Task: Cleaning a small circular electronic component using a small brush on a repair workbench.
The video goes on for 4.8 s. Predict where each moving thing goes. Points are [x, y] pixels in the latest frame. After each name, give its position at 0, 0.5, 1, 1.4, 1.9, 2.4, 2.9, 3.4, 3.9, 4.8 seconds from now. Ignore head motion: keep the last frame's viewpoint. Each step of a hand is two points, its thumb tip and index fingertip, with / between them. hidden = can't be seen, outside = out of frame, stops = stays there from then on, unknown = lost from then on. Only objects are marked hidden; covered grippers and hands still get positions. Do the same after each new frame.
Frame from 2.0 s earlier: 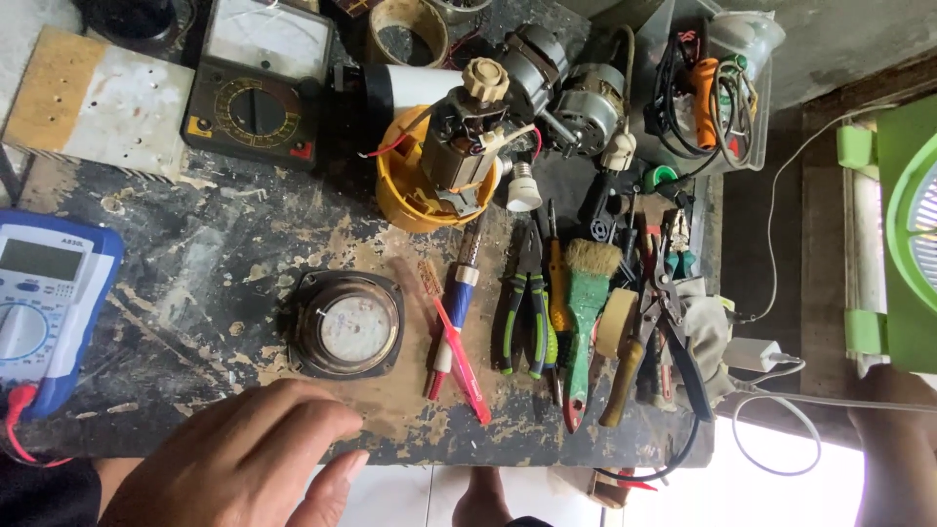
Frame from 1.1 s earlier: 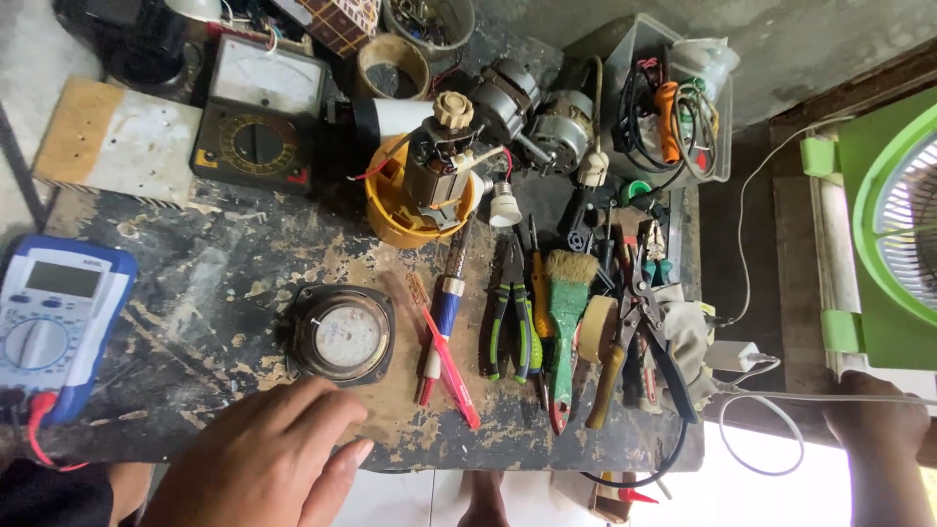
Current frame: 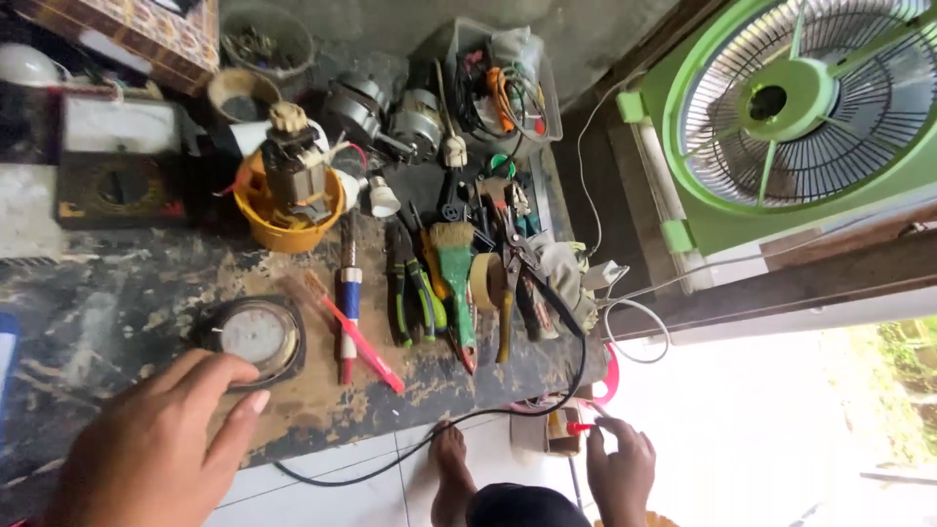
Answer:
red toothbrush: [353, 335] [353, 335] [353, 335] [345, 326] [300, 371] [297, 355] [286, 350] [321, 350] [320, 360] [334, 363]
left hand: [258, 406]/[250, 390] [249, 409]/[248, 384] [232, 349]/[225, 339] [258, 356]/[238, 329] [266, 372]/[233, 331] [265, 372]/[223, 340] [230, 355]/[220, 330] [235, 351]/[225, 329] stops
right hand: [597, 434]/[596, 425] [532, 379]/[531, 365] [391, 346]/[377, 339] [362, 357]/[358, 344] [330, 400]/[322, 364] [330, 374]/[316, 354] [325, 372]/[304, 353] [354, 391]/[340, 364] [344, 395]/[332, 366] [360, 398]/[352, 369]

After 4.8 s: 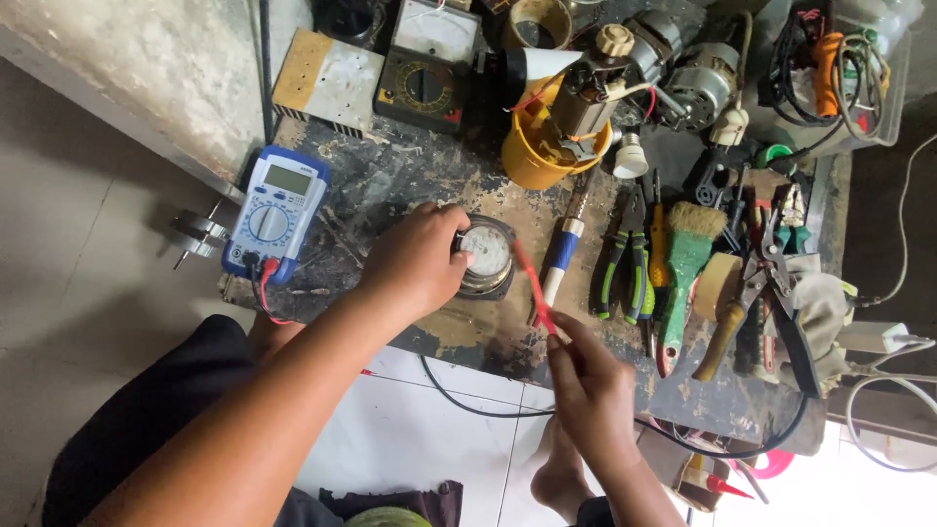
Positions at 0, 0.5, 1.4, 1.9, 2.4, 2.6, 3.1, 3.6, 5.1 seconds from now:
small round metal speaker: [480, 255] [491, 255] [522, 234] [484, 194] [476, 186] [480, 183] [469, 180] [472, 178] [491, 258]
red toothbrush: [539, 302] [542, 296] [552, 288] [526, 296] [506, 299] [518, 290] [513, 296] [516, 296] [520, 281]
left hand: [466, 254]/[463, 229] [491, 286]/[491, 220] [512, 277]/[493, 210] [475, 213]/[447, 202] [461, 179]/[436, 199] [461, 173]/[442, 205] [436, 159]/[445, 211] [449, 169]/[442, 202] [460, 293]/[492, 250]
right hand: [554, 344]/[554, 314] [552, 339]/[551, 310] [553, 334]/[554, 309] [536, 351]/[543, 317] [520, 343]/[517, 318] [528, 345]/[528, 316] [523, 345]/[524, 319] [525, 346]/[528, 318] [530, 329]/[525, 301]

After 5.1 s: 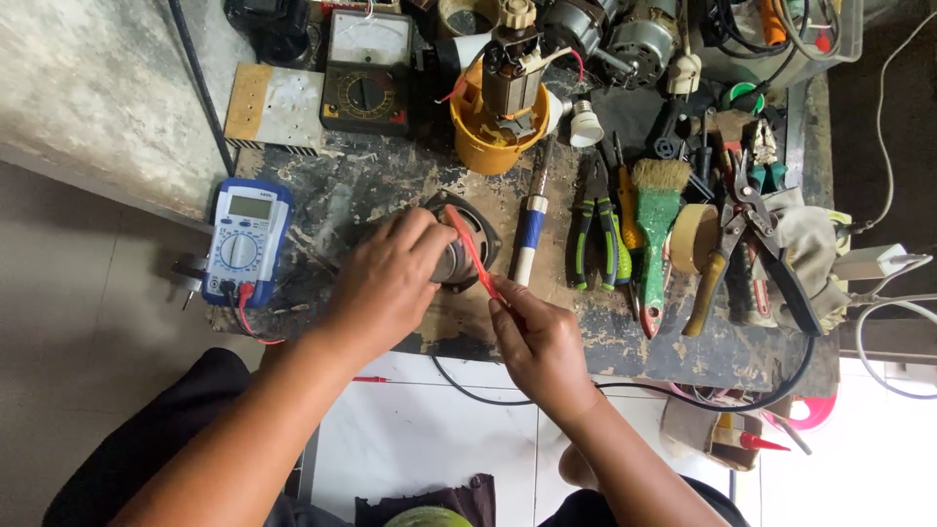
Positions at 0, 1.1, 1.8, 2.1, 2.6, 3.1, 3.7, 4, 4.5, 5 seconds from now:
small round metal speaker: [451, 246] [445, 249] [456, 256] [454, 259] [444, 256] [431, 276] [436, 272] stops
red toothbrush: [479, 263] [488, 306] [481, 284] [479, 282] [500, 285] [491, 287] [492, 290] [497, 283] [496, 278] [490, 287]
left hand: [427, 285]/[449, 238] [436, 293]/[426, 246] [421, 286]/[448, 270] [417, 291]/[445, 272] [399, 285]/[441, 263] [393, 284]/[445, 263] [417, 297]/[444, 256] stops
right hand: [497, 309]/[488, 282] [507, 359]/[507, 325] [500, 336]/[498, 300] [506, 331]/[502, 302] [522, 336]/[521, 304] [514, 326]/[506, 307] [511, 326]/[504, 301] [510, 318]/[503, 297] [509, 316]/[503, 293] [508, 326]/[503, 304]

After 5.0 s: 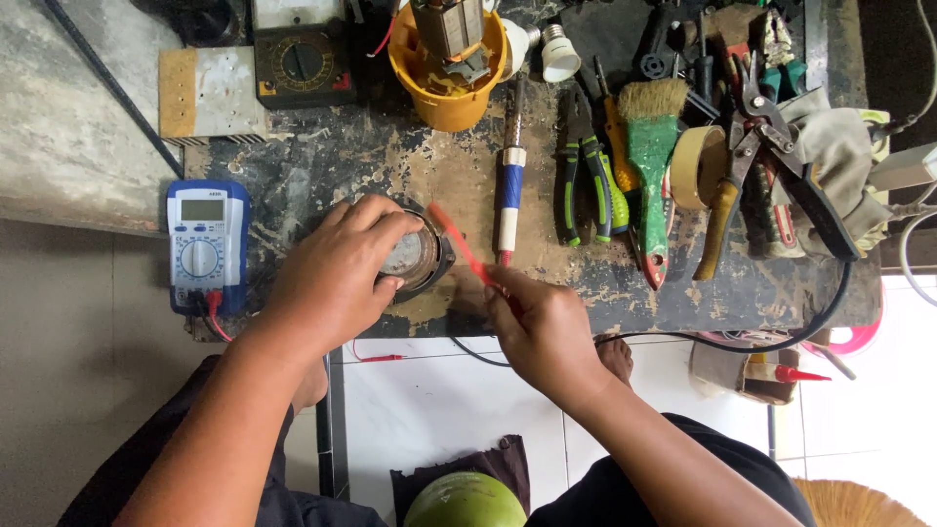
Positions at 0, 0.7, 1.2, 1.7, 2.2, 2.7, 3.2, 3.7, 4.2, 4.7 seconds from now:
red toothbrush: [471, 259] [470, 249] [466, 257] [456, 265] [466, 257] [477, 258] [473, 250] [481, 249] stops
left hand: [391, 283]/[411, 232] [392, 283]/[393, 214] [403, 274]/[404, 243] [389, 271]/[396, 263] [405, 262]/[396, 265] [394, 241]/[396, 242] [390, 235]/[394, 230] [416, 241]/[420, 236] [410, 229]/[406, 220] [371, 227]/[383, 219]
right hand: [495, 298]/[488, 275] [492, 296]/[482, 271] [487, 297]/[482, 266] [483, 296]/[476, 272] [488, 291]/[480, 273] [491, 296]/[489, 280] [491, 289]/[486, 269] [501, 288]/[495, 266] [504, 290]/[499, 266] [509, 283]/[497, 256]

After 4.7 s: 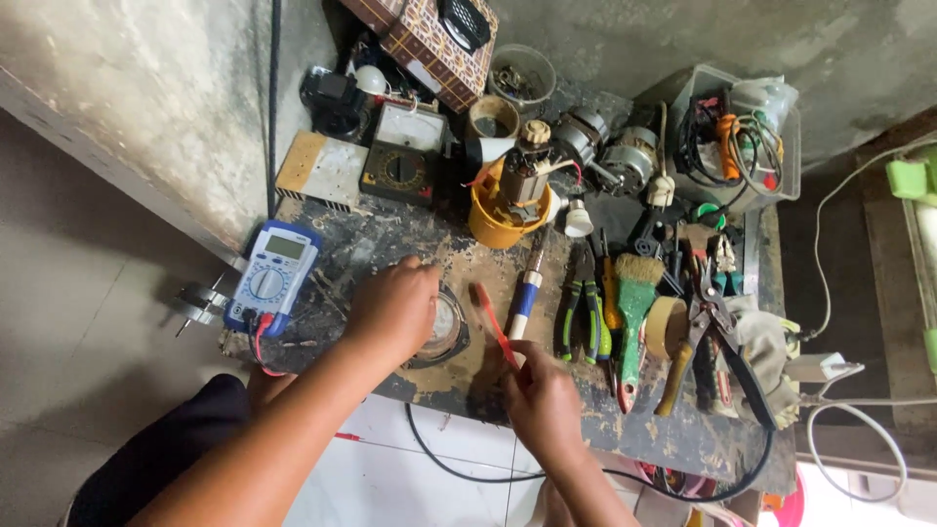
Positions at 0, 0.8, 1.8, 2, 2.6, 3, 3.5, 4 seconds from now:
small round metal speaker: [433, 322] [433, 322] [433, 322] [433, 322] [433, 322] [433, 322] [431, 316] [443, 297]
red toothbrush: [501, 340] [485, 341] [484, 341] [482, 342] [480, 342] [497, 332] [487, 355] [497, 322]
left hand: [419, 297]/[429, 294] [415, 292]/[419, 305] [419, 289]/[407, 309] [414, 294]/[411, 307] [417, 298]/[414, 312] [417, 296]/[417, 307] [438, 343]/[425, 298] [445, 327]/[431, 265]
right hand: [512, 374]/[508, 349] [481, 366]/[491, 351] [483, 369]/[488, 356] [486, 377]/[488, 355] [484, 377]/[487, 352] [503, 376]/[500, 350] [502, 376]/[501, 350] [512, 361]/[504, 348]

